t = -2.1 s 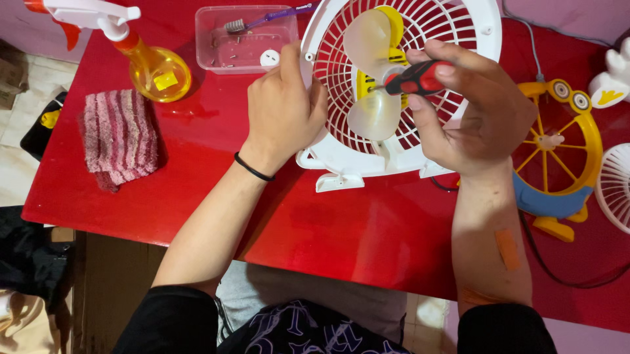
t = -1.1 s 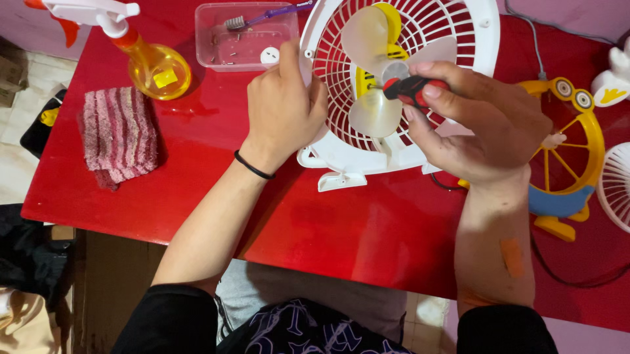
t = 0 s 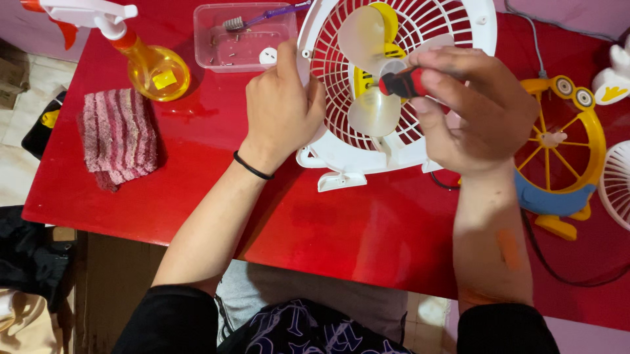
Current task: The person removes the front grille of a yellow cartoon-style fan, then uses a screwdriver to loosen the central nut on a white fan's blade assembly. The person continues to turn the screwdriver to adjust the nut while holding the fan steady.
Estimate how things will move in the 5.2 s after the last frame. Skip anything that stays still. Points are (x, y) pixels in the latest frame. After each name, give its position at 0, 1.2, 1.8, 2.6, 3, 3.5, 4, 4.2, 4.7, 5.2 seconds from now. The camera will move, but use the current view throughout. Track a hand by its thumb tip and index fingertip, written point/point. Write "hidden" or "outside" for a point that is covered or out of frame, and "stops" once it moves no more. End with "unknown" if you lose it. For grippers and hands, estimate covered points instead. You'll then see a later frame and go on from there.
red and black screwdriver: (402, 84) (398, 85) (408, 83) (404, 83) (445, 79) (456, 73) (465, 68) (460, 81) (442, 82) (439, 84)
right hand: (410, 92)/(418, 82) (395, 105)/(419, 76) (399, 95)/(421, 85) (411, 97)/(421, 68) (460, 83)/(502, 45) (469, 80)/(492, 58) (479, 74)/(501, 59) (472, 90)/(497, 73) (448, 86)/(474, 82) (441, 85)/(466, 82)

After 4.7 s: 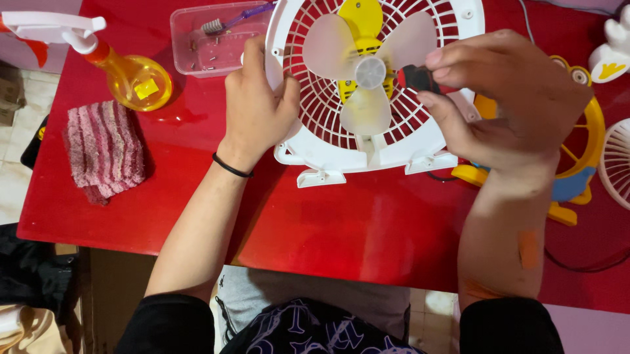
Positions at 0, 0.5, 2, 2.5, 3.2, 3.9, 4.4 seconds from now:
red and black screwdriver: (418, 79) (415, 81) (428, 66) (415, 74) (396, 77) (424, 68) (425, 73)
right hand: (426, 82)/(450, 77) (419, 82)/(440, 78) (430, 77)/(461, 58) (417, 84)/(442, 73) (402, 96)/(411, 84) (409, 102)/(447, 61) (405, 98)/(445, 57)

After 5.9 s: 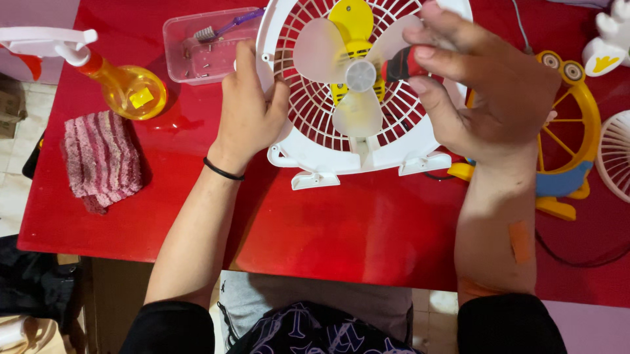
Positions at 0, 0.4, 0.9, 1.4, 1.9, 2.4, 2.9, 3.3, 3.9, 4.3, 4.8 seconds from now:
red and black screwdriver: (405, 65) (414, 61) (415, 69) (406, 61) (416, 57) (418, 77) (420, 84) (424, 87) (418, 70) (417, 77) (424, 75)
left hand: (279, 78)/(265, 44) (277, 79)/(265, 45) (281, 80)/(265, 44) (279, 80)/(265, 45) (279, 80)/(265, 48) (283, 83)/(271, 53) (282, 86)/(268, 60) (282, 85)/(268, 57) (283, 85)/(268, 55) (278, 87)/(268, 62) (275, 87)/(268, 66)
right hand: (416, 77)/(431, 59) (411, 80)/(438, 59) (408, 86)/(445, 71) (402, 86)/(440, 71) (410, 71)/(457, 56) (403, 107)/(446, 86) (406, 119)/(447, 95) (419, 111)/(453, 90) (407, 102)/(441, 75) (400, 99)/(447, 85) (407, 93)/(467, 64)

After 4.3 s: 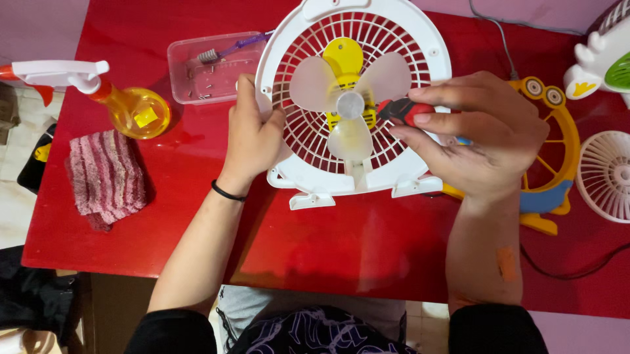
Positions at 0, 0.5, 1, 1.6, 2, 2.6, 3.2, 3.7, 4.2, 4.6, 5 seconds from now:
red and black screwdriver: (403, 111) (408, 111) (401, 119) (391, 119) (386, 119) (397, 118) (387, 120) (396, 114) (394, 109) (400, 111) (395, 109)
left hand: (277, 109)/(267, 86) (273, 109)/(267, 90) (292, 99)/(267, 84) (291, 95)/(269, 86) (291, 93)/(269, 85) (296, 97)/(270, 91) (303, 100)/(271, 87) (321, 110)/(270, 86) (304, 97)/(268, 87) (310, 104)/(272, 85) (308, 97)/(269, 84)
right hand: (388, 128)/(429, 121) (394, 125)/(445, 105) (389, 148)/(420, 135) (383, 141)/(398, 133) (390, 148)/(393, 136) (382, 136)/(413, 136) (396, 135)/(408, 122) (386, 131)/(419, 120) (407, 120)/(414, 113) (404, 128)/(422, 121) (404, 128)/(414, 108)

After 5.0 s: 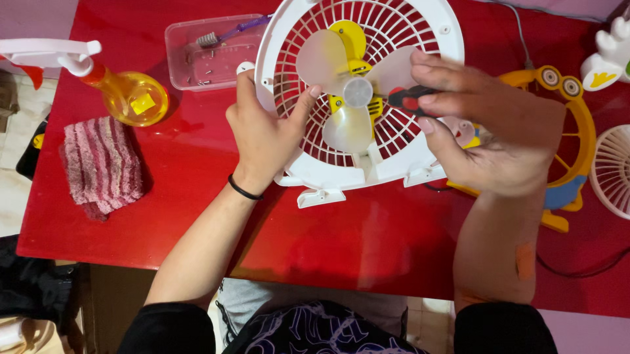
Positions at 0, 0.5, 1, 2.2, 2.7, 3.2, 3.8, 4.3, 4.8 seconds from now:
red and black screwdriver: (411, 99) (410, 103) (415, 100) (422, 91) (402, 127) (392, 132) (371, 144) (390, 144) (386, 150)
left hand: (315, 87)/(274, 72) (320, 96)/(274, 70) (320, 99)/(274, 71) (315, 87)/(275, 71) (310, 76)/(274, 72) (343, 128)/(269, 75) (332, 113)/(273, 81) stops
right hand: (419, 120)/(432, 98) (409, 130)/(422, 116) (420, 115)/(437, 101) (422, 97)/(443, 79) (403, 140)/(420, 110) (390, 146)/(406, 124) (389, 169)/(388, 161) (389, 178)/(391, 148) (389, 167)/(389, 147)

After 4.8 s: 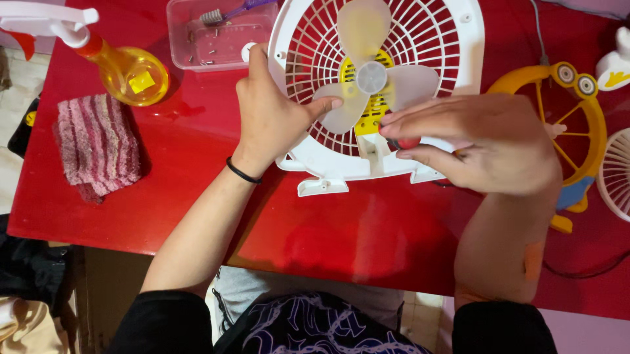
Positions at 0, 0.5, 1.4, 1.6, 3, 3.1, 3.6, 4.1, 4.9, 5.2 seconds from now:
red and black screwdriver: (398, 137) (395, 127) (401, 136) (404, 139) (403, 141) (404, 137) (411, 135) (422, 135) (392, 132) (400, 133)
right hand: (399, 155)/(401, 134) (397, 154)/(399, 133) (408, 164)/(413, 153) (423, 171)/(423, 166) (421, 162)/(412, 157) (431, 155)/(412, 160) (425, 158)/(426, 126) (432, 157)/(440, 124) (403, 164)/(388, 142) (406, 169)/(406, 144)

